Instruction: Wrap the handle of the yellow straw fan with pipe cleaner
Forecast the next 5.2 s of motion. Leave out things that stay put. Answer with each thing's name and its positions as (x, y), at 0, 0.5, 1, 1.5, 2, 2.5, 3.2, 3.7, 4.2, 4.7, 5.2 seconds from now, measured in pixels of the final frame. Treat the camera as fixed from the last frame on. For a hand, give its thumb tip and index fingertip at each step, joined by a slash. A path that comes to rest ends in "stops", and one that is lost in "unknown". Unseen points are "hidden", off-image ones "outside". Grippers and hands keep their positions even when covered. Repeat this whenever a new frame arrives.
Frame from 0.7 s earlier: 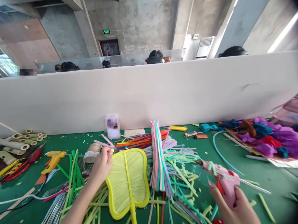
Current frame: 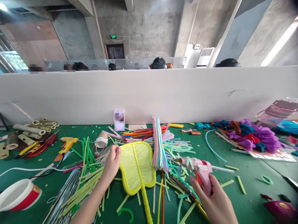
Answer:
pink hot glue gun: (199, 169) (180, 169) (168, 175) (162, 176) (163, 176) stops
small pale yellow ornament: (125, 151) (130, 173) (131, 178) (132, 178) (132, 177) (132, 177) (132, 177) (133, 177) (133, 178) (136, 179) (136, 179)
left hand: (120, 148)/(120, 150) (128, 174)/(128, 176) (129, 179)/(129, 182) (130, 179)/(130, 182) (129, 178)/(130, 181) (129, 178)/(129, 180) (129, 178)/(129, 181) (130, 178)/(130, 181) (131, 179)/(131, 180) (133, 181)/(134, 182) (133, 181)/(134, 183)
right hand: (190, 176)/(201, 184) (175, 176)/(183, 179) (170, 184)/(173, 183) (167, 185)/(168, 182) (168, 185)/(168, 182) (168, 185)/(168, 182) (169, 186)/(168, 182) (170, 185)/(169, 183) (169, 185)/(170, 183) (168, 185)/(171, 187) (169, 186)/(170, 184)

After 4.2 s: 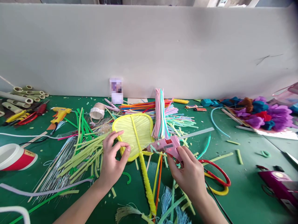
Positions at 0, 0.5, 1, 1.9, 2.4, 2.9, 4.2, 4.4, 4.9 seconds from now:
pink hot glue gun: (169, 145) (167, 144) (167, 145) (235, 146) (244, 155) stops
small pale yellow ornament: (131, 146) (135, 148) (135, 148) (138, 151) stops
left hand: (129, 147)/(130, 149) (132, 149)/(133, 151) (132, 149)/(132, 151) (134, 150)/(135, 155) (136, 151)/(136, 156) (130, 146)/(131, 141) (138, 150)/(133, 141) stops
right hand: (170, 154)/(171, 153) (169, 154)/(171, 156) (169, 155)/(171, 154) (224, 147)/(237, 150) (142, 152)/(143, 159) (145, 147)/(145, 153) (143, 150)/(144, 153) (143, 150)/(141, 153) (143, 151)/(140, 153)

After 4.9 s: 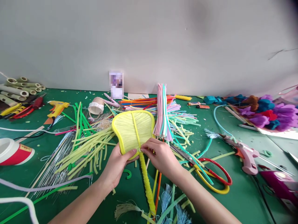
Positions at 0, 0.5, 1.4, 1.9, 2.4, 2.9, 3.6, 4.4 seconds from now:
yellow straw fan: (138, 139) (138, 138) (137, 134) (136, 134) (134, 128) (142, 118) (147, 121) (147, 123)
small pale yellow ornament: (140, 150) (140, 149) (140, 148) (139, 146) (138, 145) (147, 141) hidden hidden
left hand: (138, 147)/(133, 138) (137, 147)/(132, 137) (136, 146)/(128, 133) (135, 147)/(126, 131) (131, 144)/(123, 126) (140, 139)/(130, 120) (145, 142)/(134, 122) (145, 144)/(136, 130)
right hand: (144, 148)/(140, 151) (152, 157)/(137, 148) (157, 151)/(155, 157) (143, 149)/(142, 149) (164, 144)/(157, 151) (163, 145)/(150, 149) (152, 142)/(146, 155) (152, 145)/(148, 151)

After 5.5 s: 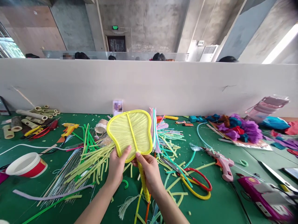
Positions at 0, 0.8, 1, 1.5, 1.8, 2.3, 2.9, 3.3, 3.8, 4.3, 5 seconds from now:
yellow straw fan: (134, 139) (133, 145) (136, 152) (144, 164) (151, 152) (146, 160) (145, 160) (144, 160) (143, 152) (125, 154) (104, 165)
small pale yellow ornament: hidden (130, 160) (130, 167) (132, 180) hidden hidden hidden hidden hidden (127, 175) (89, 186)
left hand: (130, 146)/(126, 139) (128, 148)/(128, 142) (128, 152)/(130, 146) (134, 161)/(136, 154) (141, 154)/(134, 116) (141, 143)/(146, 134) (142, 135)/(139, 124) (140, 137)/(142, 129) (133, 124)/(129, 113) (109, 117)/(109, 120) (118, 117)/(115, 122)
right hand: (137, 152)/(134, 155) (156, 144)/(152, 142) (175, 138)/(170, 140) (172, 150)/(167, 144) (180, 155)/(170, 145) (174, 144)/(165, 134) (165, 129)/(153, 129) (167, 130)/(157, 128) (167, 115)/(159, 110) (173, 187)/(169, 183) (198, 190)/(189, 178)

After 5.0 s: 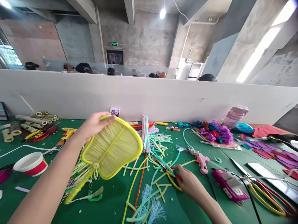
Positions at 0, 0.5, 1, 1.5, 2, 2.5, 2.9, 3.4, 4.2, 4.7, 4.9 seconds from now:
yellow straw fan: (106, 152) (116, 174) (117, 174) (118, 174) (118, 174) (116, 178) stops
scissors with red and yellow handles: (171, 172) (181, 183) (168, 174) (160, 168) (158, 168) (157, 175) (158, 178) (163, 180) (170, 184) (165, 175) (164, 176)
small pale yellow ornament: (96, 166) (101, 167) (105, 169) (107, 170) (108, 169) hidden hidden hidden (106, 170) stops
left hand: (117, 119)/(114, 123) (141, 165)/(134, 160) (129, 171)/(129, 166) (132, 175)/(136, 171) (131, 177)/(135, 173) (129, 183)/(133, 180) (129, 183)/(133, 180) (129, 183)/(133, 180) (132, 187)/(138, 181) (133, 196)/(141, 184) (134, 200)/(140, 184)
right hand: (180, 181)/(174, 172) (198, 193)/(183, 197) unknown

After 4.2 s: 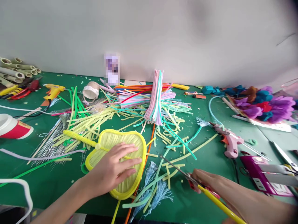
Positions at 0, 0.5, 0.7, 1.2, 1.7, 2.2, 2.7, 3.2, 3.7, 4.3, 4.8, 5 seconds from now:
yellow straw fan: (112, 153) (112, 153) (112, 153) (111, 154) (99, 141) hidden (146, 131) (147, 127) hidden (149, 129) hidden (146, 140)
scissors with red and yellow handles: (195, 183) (192, 178) (190, 181) (189, 169) (197, 180) hidden (180, 172) (170, 142) (170, 133) (170, 141) (171, 143) (169, 151)
left hand: (133, 168)/(142, 161) (134, 176)/(145, 164) (134, 181)/(143, 164) (134, 194)/(141, 166) (83, 151)/(89, 140) unknown
right hand: outside/(190, 179) (205, 217)/(184, 181) outside/(179, 175) (183, 182)/(188, 170) (202, 210)/(176, 173) unknown

